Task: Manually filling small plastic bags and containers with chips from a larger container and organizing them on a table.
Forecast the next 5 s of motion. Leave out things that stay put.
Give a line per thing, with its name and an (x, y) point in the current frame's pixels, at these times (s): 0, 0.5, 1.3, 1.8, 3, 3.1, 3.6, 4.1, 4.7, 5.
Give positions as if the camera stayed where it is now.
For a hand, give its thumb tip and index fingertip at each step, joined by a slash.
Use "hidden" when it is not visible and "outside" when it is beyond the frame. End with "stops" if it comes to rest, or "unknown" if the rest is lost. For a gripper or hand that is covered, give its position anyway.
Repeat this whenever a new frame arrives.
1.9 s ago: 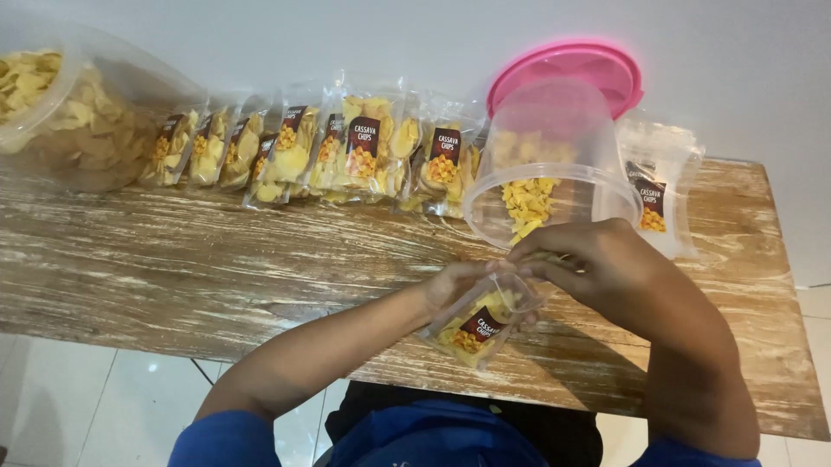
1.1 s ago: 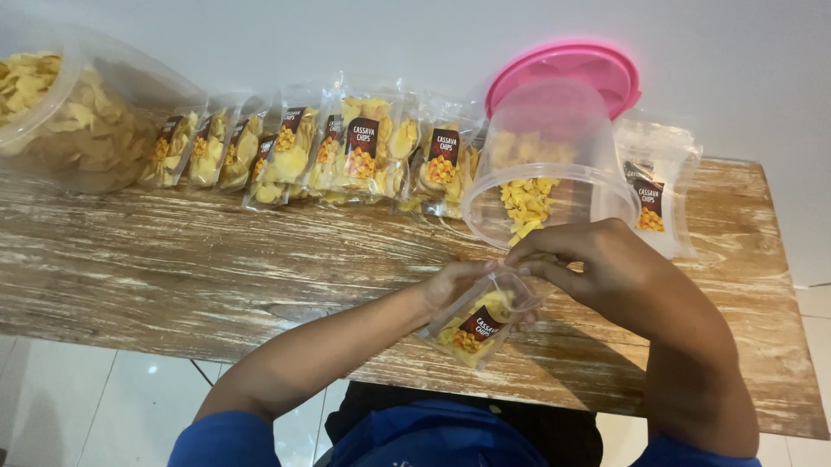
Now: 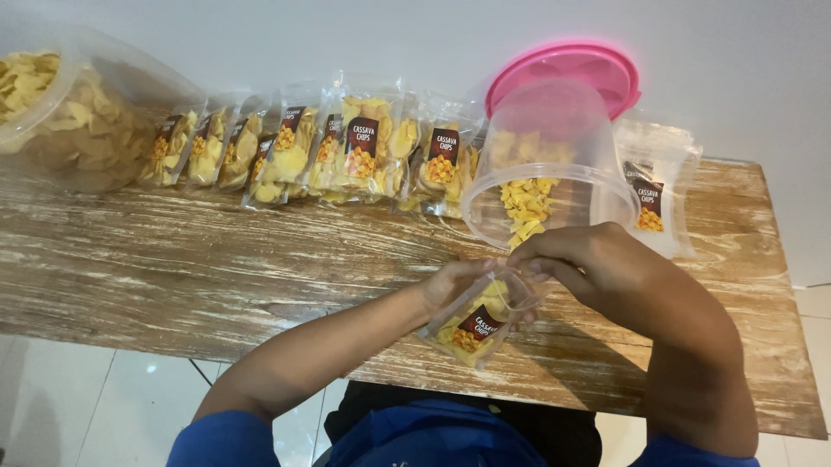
clear cassava chips pouch: (479, 319) (479, 320) (477, 316) (471, 321) (464, 290) (470, 293) (477, 308) stops
left hand: (495, 263)/(545, 279) (494, 262)/(536, 294) (490, 260)/(527, 281) (477, 284)/(520, 309) (455, 228)/(503, 245) (453, 229)/(492, 244) (479, 243)/(509, 259) (477, 264)/(524, 281) stops
right hand: (536, 268)/(513, 267) (528, 273)/(518, 281) (519, 277)/(506, 266) (578, 294)/(571, 295) (525, 320)/(514, 306) (535, 295)/(531, 284) (521, 271)/(510, 266) (560, 297)/(566, 293) (535, 351)/(532, 341) (561, 333)/(558, 327)

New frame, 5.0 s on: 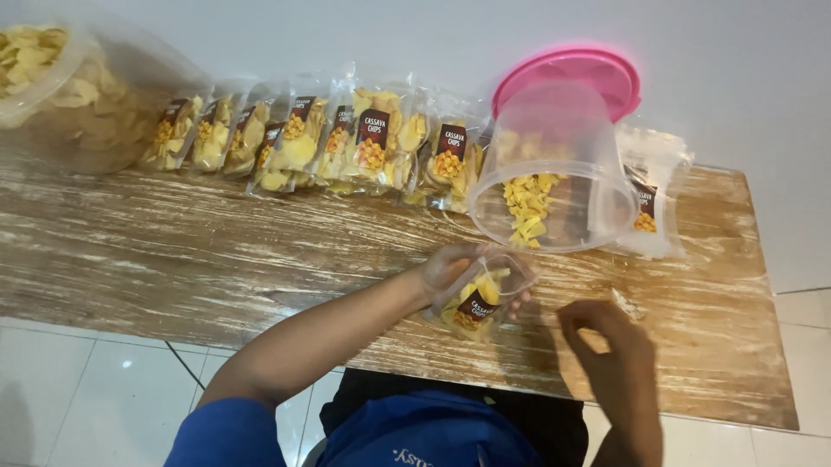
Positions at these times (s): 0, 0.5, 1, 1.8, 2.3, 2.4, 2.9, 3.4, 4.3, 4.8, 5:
clear cassava chips pouch: (483, 296) (481, 300) (511, 315) (522, 292) (520, 312) (520, 310) (547, 344) (551, 333) (535, 301) (528, 276) (529, 274)
left hand: (485, 252)/(532, 273) (488, 250)/(520, 270) (508, 259)/(528, 274) (526, 333)/(542, 292) (519, 343)/(524, 324) (519, 344)/(526, 322) (528, 361)/(552, 332) (526, 362)/(550, 323) (525, 340)/(536, 318) (532, 321)/(523, 305) (533, 319)/(520, 302)
right hand: (562, 324)/(560, 318) (519, 303)/(518, 275) (544, 342)/(540, 328) (547, 318)/(546, 304) (542, 340)/(554, 337) (541, 342)/(548, 339) (551, 245)/(543, 220) (532, 208)/(526, 187) (520, 145)/(519, 144) (511, 162)/(501, 166) (543, 218)/(545, 230)

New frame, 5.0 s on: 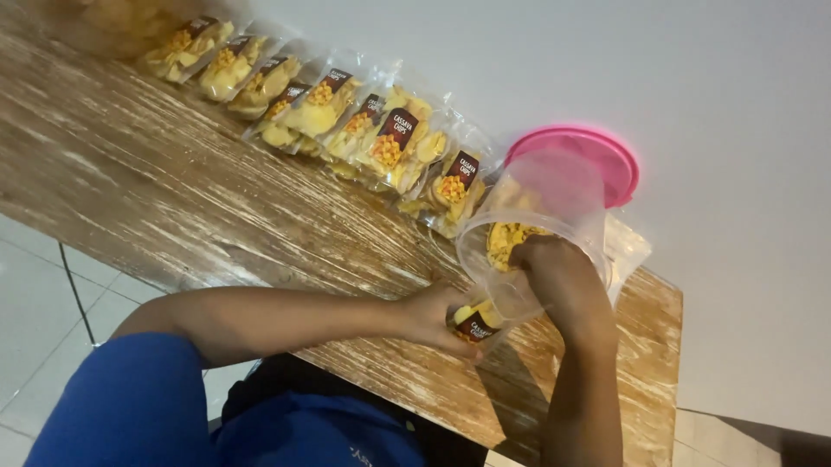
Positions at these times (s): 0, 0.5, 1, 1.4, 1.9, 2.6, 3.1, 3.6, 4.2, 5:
clear cassava chips pouch: (488, 315) (494, 339) (487, 344) (487, 335) (487, 334) (486, 332) (486, 333) (486, 332) (490, 346) (490, 386)
left hand: (479, 359)/(471, 339) (467, 381)/(477, 355) (461, 387)/(474, 362) (462, 382)/(478, 356) (466, 379)/(463, 356) (467, 378)/(466, 358) (467, 378)/(467, 358) (468, 376)/(467, 354) (472, 370)/(474, 351) (465, 382)/(492, 360)
right hand: (515, 268)/(512, 280) (572, 352)/(558, 328) (540, 340)/(530, 329) (548, 331)/(524, 315) (528, 314)/(527, 308) (521, 313)/(526, 311) (524, 320)/(522, 310) (543, 321)/(521, 313) (505, 364)/(492, 350) (525, 291)/(508, 267)

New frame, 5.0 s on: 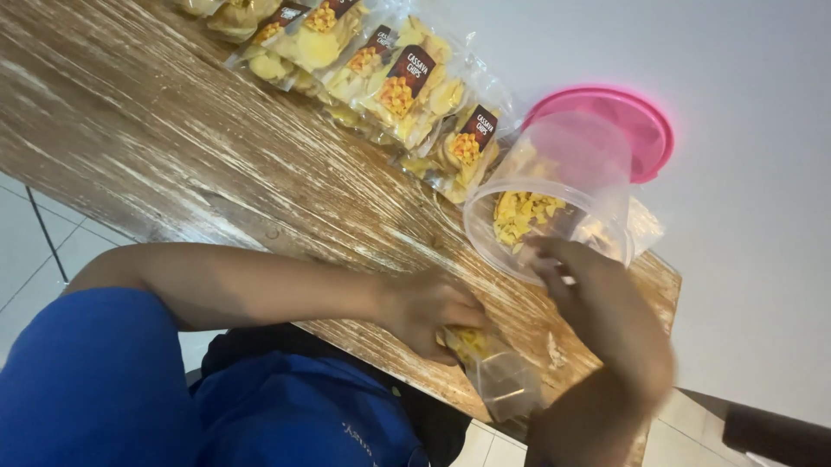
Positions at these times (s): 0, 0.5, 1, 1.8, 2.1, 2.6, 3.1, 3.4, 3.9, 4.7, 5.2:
clear cassava chips pouch: (491, 367) (493, 364) (502, 338) (499, 322) (498, 322) (500, 322) (498, 321) (499, 321) (499, 322) (493, 336) (494, 366)
handful of yellow chips: hidden hidden (530, 207) (572, 314) (562, 317) (564, 311) (554, 320) (551, 321) (548, 314) hidden hidden
left hand: (464, 361)/(496, 341) (469, 360)/(482, 337) (471, 359)/(476, 332) (468, 352)/(483, 334) (466, 353)/(476, 333) (465, 358)/(485, 335) (465, 356)/(487, 332) (465, 356)/(489, 333) (466, 355)/(477, 337) (456, 382)/(474, 359) (468, 369)/(471, 349)
right hand: (541, 272)/(524, 244) (516, 203)/(534, 196) (512, 212)/(523, 199) (575, 336)/(590, 318) (570, 336)/(570, 319) (568, 345)/(556, 322) (570, 344)/(565, 326) (567, 345)/(560, 331) (570, 337)/(557, 326) (546, 334)/(539, 318) (597, 316)/(588, 304)

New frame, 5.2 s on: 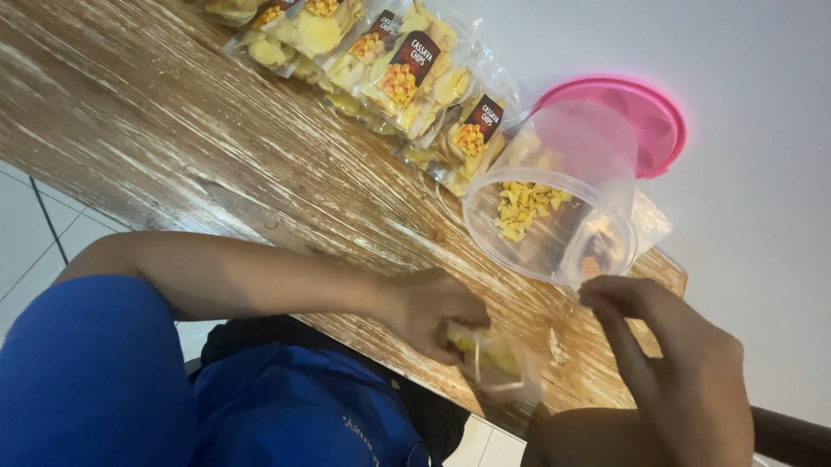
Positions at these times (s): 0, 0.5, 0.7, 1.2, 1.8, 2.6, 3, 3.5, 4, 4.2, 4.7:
clear cassava chips pouch: (493, 359) (501, 334) (502, 320) (503, 310) (502, 296) (504, 285) (503, 299) (499, 281) (496, 293) stops
handful of yellow chips: hidden hidden hidden hidden hidden hidden hidden (566, 303) (558, 278) stops
left hand: (467, 362)/(470, 342) (469, 343)/(489, 307) (476, 336)/(493, 297) (474, 330)/(488, 301) (487, 312)/(493, 279) (474, 313)/(483, 284) (474, 331)/(484, 313) (478, 317)/(500, 276) (474, 323)/(503, 275) stops
right hand: (600, 311)/(590, 299) (529, 246)/(530, 211) (508, 240)/(519, 198) (509, 223)/(506, 203) (510, 223)/(507, 209) (527, 231)/(521, 225) (564, 262)/(561, 258) (586, 326)/(579, 308) (571, 293)/(568, 274) (571, 297)/(567, 279) (570, 289)/(564, 272)

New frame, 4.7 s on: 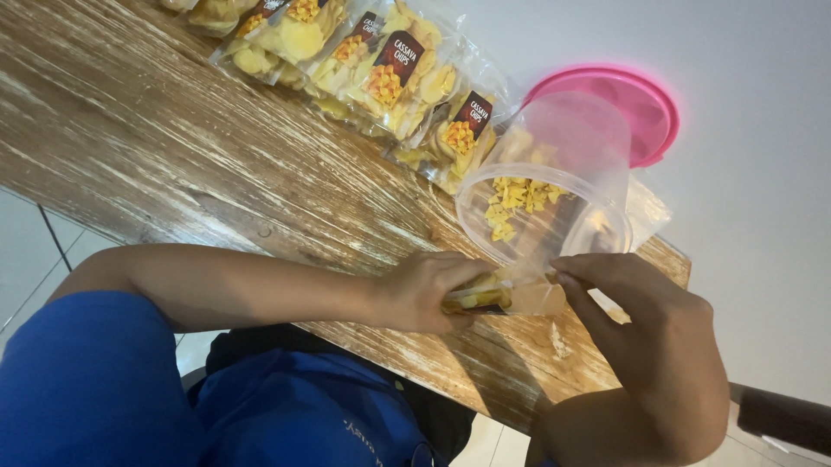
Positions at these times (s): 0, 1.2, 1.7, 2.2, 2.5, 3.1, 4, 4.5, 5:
clear cassava chips pouch: (495, 292) (494, 288) (494, 288) (495, 276) (492, 273) (489, 259) (485, 271) (457, 301) (446, 308)
left hand: (473, 318)/(496, 270) (475, 318)/(494, 277) (473, 318)/(495, 275) (486, 308)/(492, 282) (486, 309)/(486, 282) (483, 290)/(489, 248) (486, 313)/(486, 264) (488, 294)/(498, 270) (476, 292)/(477, 289)
right hand: (568, 283)/(561, 266) (566, 283)/(543, 256) (574, 285)/(548, 266) (571, 317)/(553, 277) (582, 324)/(574, 281) (519, 314)/(518, 321) (488, 311)/(505, 298) (477, 299)/(487, 295) (540, 295)/(533, 298)

